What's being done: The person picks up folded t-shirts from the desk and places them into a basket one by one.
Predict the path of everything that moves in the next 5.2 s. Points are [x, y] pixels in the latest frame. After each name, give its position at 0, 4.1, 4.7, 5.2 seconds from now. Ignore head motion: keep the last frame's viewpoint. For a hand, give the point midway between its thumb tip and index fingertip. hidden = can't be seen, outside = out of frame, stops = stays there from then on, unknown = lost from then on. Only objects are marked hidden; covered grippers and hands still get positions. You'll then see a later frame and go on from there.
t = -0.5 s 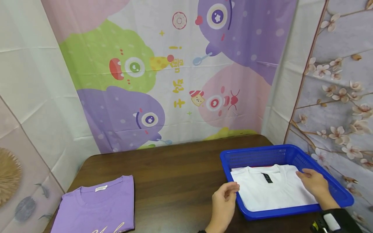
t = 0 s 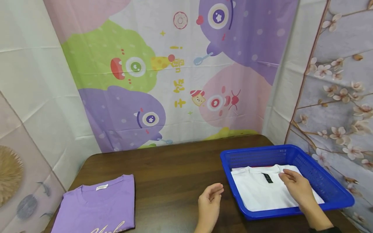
folded purple t-shirt: [97, 208] [138, 210] [146, 211] [172, 210]
right hand: [274, 169] [172, 214] [178, 207] [203, 210]

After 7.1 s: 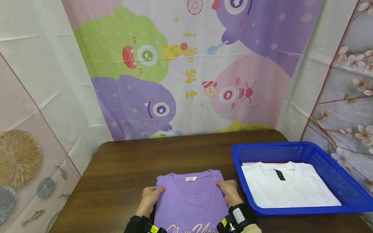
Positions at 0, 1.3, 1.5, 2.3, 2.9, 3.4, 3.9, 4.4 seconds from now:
folded purple t-shirt: [192, 205] [191, 203] [192, 201] [192, 196] [195, 191] [200, 187] [203, 180] [207, 173]
left hand: [163, 187] [162, 182] [161, 180] [161, 176] [163, 173] [167, 171] [169, 165] [169, 157]
right hand: [215, 181] [215, 175] [215, 174] [217, 172] [223, 170] [228, 169] [235, 162] [243, 155]

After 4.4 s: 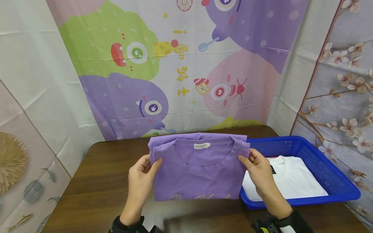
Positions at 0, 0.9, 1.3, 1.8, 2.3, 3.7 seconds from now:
folded purple t-shirt: [199, 170] [209, 157] [232, 155] [265, 155] [292, 154] [297, 173]
left hand: [161, 156] [167, 141] [190, 143] [220, 143] [244, 145] [253, 165]
right hand: [234, 151] [248, 139] [273, 136] [305, 134] [331, 131] [327, 155]

